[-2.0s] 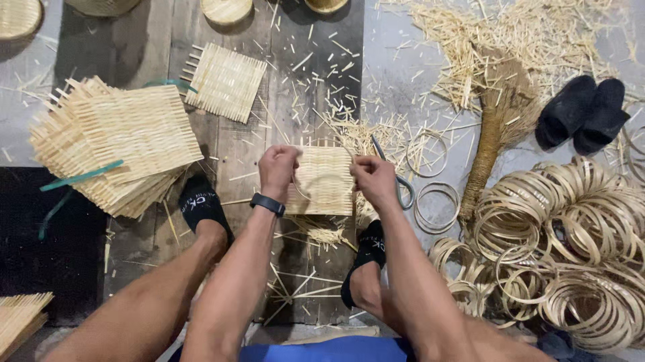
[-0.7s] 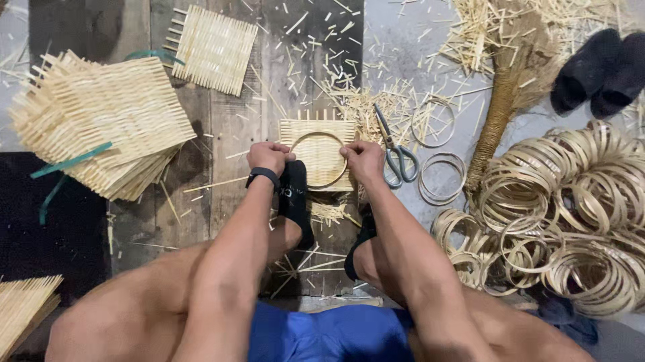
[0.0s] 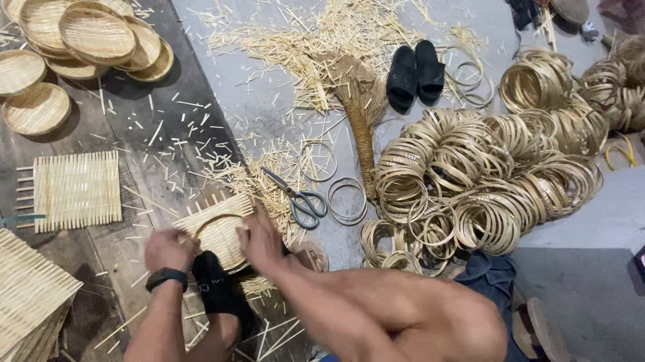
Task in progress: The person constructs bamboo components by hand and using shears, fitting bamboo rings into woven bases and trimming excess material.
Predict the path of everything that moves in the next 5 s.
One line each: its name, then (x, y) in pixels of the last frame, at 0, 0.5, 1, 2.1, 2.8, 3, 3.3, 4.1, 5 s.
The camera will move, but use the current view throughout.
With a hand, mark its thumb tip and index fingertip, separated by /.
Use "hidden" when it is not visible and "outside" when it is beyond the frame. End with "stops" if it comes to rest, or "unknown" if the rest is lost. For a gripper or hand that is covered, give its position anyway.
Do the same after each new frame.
woven bamboo mat: (219, 232) (232, 241) (228, 250) (214, 236) (221, 258) (214, 254) (210, 241) (221, 238) (225, 240)
bamboo ring: (222, 242) (230, 245) (229, 251) (214, 237) (221, 259) (214, 257) (211, 243) (222, 240) (227, 240)
metal shears: (297, 199) (297, 199) (297, 199) (297, 199) (291, 221) (292, 228) (297, 242) (271, 231) (275, 223)
round wooden mold: hidden hidden hidden hidden (224, 260) (219, 259) (217, 244) (228, 243) (229, 242)
left hand: (196, 241)/(184, 234) (218, 220)/(219, 219) (215, 220)/(214, 219) (190, 230)/(185, 243) (236, 282)/(203, 248) (237, 267)/(206, 239) (235, 247)/(194, 226) (241, 249)/(208, 235) (237, 250)/(207, 232)
right hand: (238, 232)/(248, 233) (232, 267)/(240, 280) (235, 224)/(251, 231) (416, 235)/(410, 232) (305, 242)/(309, 223) (301, 249)/(303, 239) (293, 255)/(307, 249) (282, 237)/(291, 225) (288, 228)/(295, 216)

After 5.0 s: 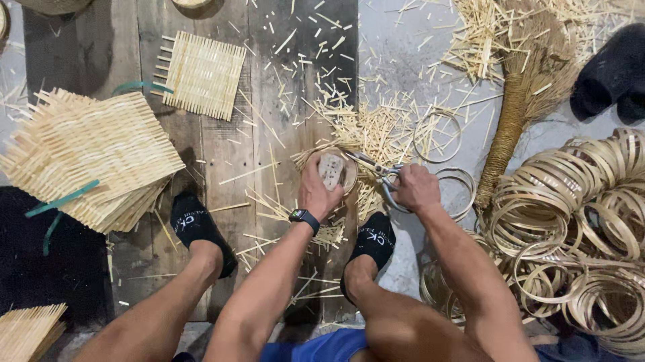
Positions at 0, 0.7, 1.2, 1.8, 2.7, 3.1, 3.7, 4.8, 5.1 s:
woven bamboo mat: (331, 170) (334, 176) (330, 173) (328, 178) (326, 181) (328, 184) (332, 190) (334, 194) (337, 189)
bamboo ring: (332, 171) (334, 178) (330, 174) (328, 179) (326, 181) (328, 184) (332, 190) (335, 190) (337, 187)
metal shears: (382, 173) (383, 175) (382, 172) (375, 173) (371, 175) (402, 161) stops
round wooden mold: (332, 171) (336, 177) (331, 174) (330, 177) (330, 184) (328, 187) (332, 194) (333, 205) (337, 199)
left hand: (337, 184)/(318, 155) (326, 192)/(336, 163) (343, 197)/(342, 167) (343, 190)/(343, 166) (323, 201)/(343, 174) (317, 160)/(312, 154) (322, 165)/(322, 162) (327, 185)/(328, 176) (329, 175)/(331, 170)
right hand: (392, 184)/(405, 175) (390, 183)/(406, 175) (389, 187)/(403, 179) (378, 188)/(397, 176) (380, 187)/(396, 177) (391, 184)/(415, 169) (355, 184)/(355, 185) (337, 200)/(342, 194) (336, 192)/(340, 199)

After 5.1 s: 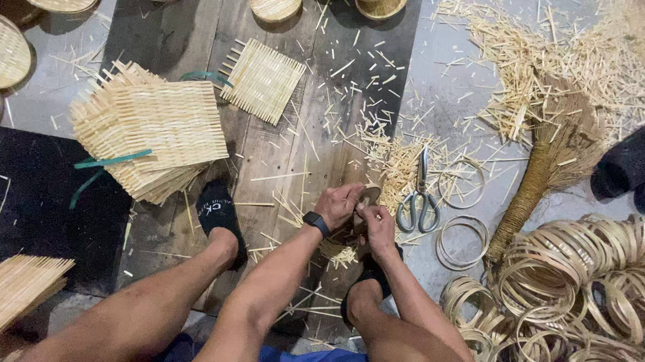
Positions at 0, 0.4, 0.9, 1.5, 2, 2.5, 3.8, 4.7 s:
woven bamboo mat: (363, 204) (324, 192) hidden hidden hidden hidden hidden hidden
bamboo ring: (364, 202) (324, 192) hidden hidden hidden hidden hidden hidden
round wooden mold: (364, 212) (378, 225) (367, 219) (353, 209) (352, 227) hidden hidden hidden
woven bamboo mat: (262, 81) (262, 81) (262, 81) (264, 76) (356, 189) (345, 196) (361, 195) (361, 195)
bamboo ring: (462, 183) (462, 183) (462, 183) (462, 183) (462, 183) (462, 183) (403, 242) (360, 210)
left hand: (360, 189)/(361, 185) (313, 173)/(309, 175) (342, 167)/(341, 171) (286, 116)/(265, 100) (327, 209)/(345, 201) (315, 191)/(311, 186) (400, 203)/(406, 204) (360, 154)/(369, 199)
right hand: (362, 207)/(363, 214) (398, 215)/(384, 213) (387, 216)/(372, 216) (372, 210)/(371, 209) (399, 198)/(384, 196) (367, 205)/(370, 202) (438, 238)/(449, 222) (392, 211)/(401, 204)

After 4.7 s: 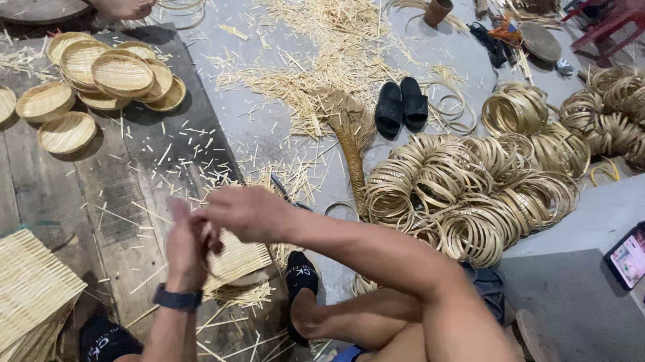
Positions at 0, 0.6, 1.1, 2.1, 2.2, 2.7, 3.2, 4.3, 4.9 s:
woven bamboo mat: (234, 255) (234, 255) (234, 255) (234, 255) (234, 255) (234, 255) (234, 255) (249, 233) (244, 239)
bamboo ring: (210, 246) (223, 227) (218, 221) (228, 239) (229, 241) (231, 240) (230, 242) (248, 241) (243, 244)
left hand: (170, 201)/(206, 231) (165, 204)/(172, 215) (178, 208)/(174, 227) (202, 246)/(192, 244) (203, 248)/(195, 246) (205, 249)/(198, 247) (205, 247)/(198, 247) (235, 213)/(231, 217) (218, 233)/(214, 240)
right hand: (216, 225)/(218, 216) (245, 176)/(236, 191) (233, 194)/(246, 209) (249, 225)/(253, 219) (249, 225)/(253, 219) (252, 225)/(255, 221) (251, 223)/(254, 223) (257, 218)/(270, 229) (223, 216)/(237, 221)

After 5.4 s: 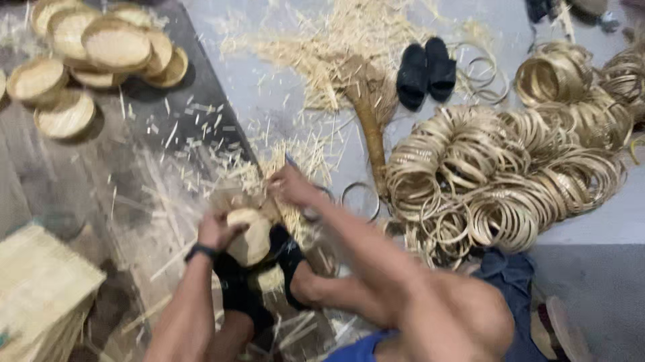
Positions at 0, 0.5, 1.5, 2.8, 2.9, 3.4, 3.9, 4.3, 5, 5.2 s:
metal shears: (305, 188) (309, 189) (286, 217) (292, 207) (292, 207) (286, 208) (283, 208) (281, 209) (297, 204) (319, 183)
round wooden mold: hidden (232, 230) (242, 225) (251, 226) (251, 226) (247, 226) (252, 230) (249, 227) (256, 232) (255, 231)
woven bamboo mat: (248, 234) (234, 231) (240, 225) (248, 229) (248, 229) (246, 227) (249, 230) (248, 229) (252, 234) (255, 233)
bamboo ring: (248, 236) (234, 233) (239, 226) (248, 229) (248, 229) (245, 226) (249, 229) (248, 228) (251, 234) (254, 232)
left hand: (247, 225)/(231, 211) (234, 258)/(227, 241) (259, 227)/(222, 217) (252, 243)/(237, 215) (252, 243)/(242, 215) (262, 233)/(250, 213) (259, 246)/(260, 223) (258, 238)/(231, 215) (255, 250)/(260, 212) (259, 240)/(245, 207)
right hand: (266, 188)/(268, 183) (320, 210)/(323, 200) (296, 227)/(304, 211) (303, 210)/(311, 197) (303, 212)/(312, 198) (289, 217)/(302, 198) (291, 216)/(301, 198) (293, 216)/(302, 199) (312, 209)/(318, 198) (316, 201)/(328, 183)

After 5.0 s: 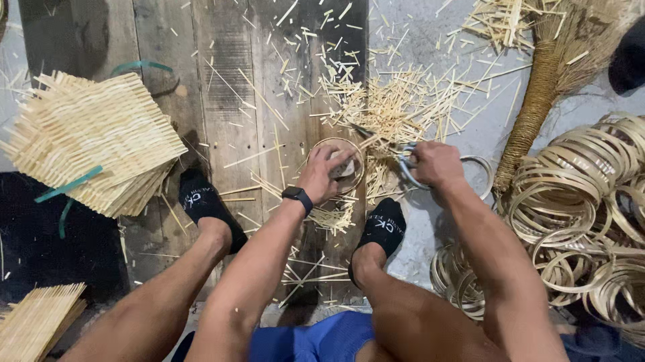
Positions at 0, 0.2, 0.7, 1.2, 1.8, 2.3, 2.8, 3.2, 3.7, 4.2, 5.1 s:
metal shears: (394, 151) (432, 138) stops
round wooden mold: (341, 166) (340, 166) (340, 179) (341, 172) (327, 174) (327, 161) (333, 178) (341, 177) (344, 175) (365, 186) (355, 180)
woven bamboo mat: (336, 166) (340, 165) (341, 175) (340, 173) (325, 180) (321, 166) (321, 174) (325, 176) (325, 174) (273, 119) outside
bamboo ring: (336, 166) (340, 165) (341, 175) (340, 173) (325, 179) (321, 166) (321, 174) (325, 176) (325, 174) (273, 119) outside
left hand: (332, 183)/(354, 149) (341, 176)/(341, 135) (352, 154)/(351, 149) (339, 150)/(337, 146) (307, 177)/(306, 183) (308, 173)/(311, 171) (311, 171)/(313, 163) (319, 165)/(319, 154) (327, 154)/(332, 145) (251, 116)/(252, 117) (108, 138)/(68, 150)
right hand: (408, 165)/(421, 156) (417, 158)/(443, 144) (363, 176)/(365, 173) (363, 177)/(364, 180) (349, 182)/(350, 186) (344, 180)/(346, 187) (332, 180)/(344, 171) (335, 179)/(350, 170) (342, 177)/(350, 175) (384, 174)/(371, 178) (381, 173)/(375, 167)

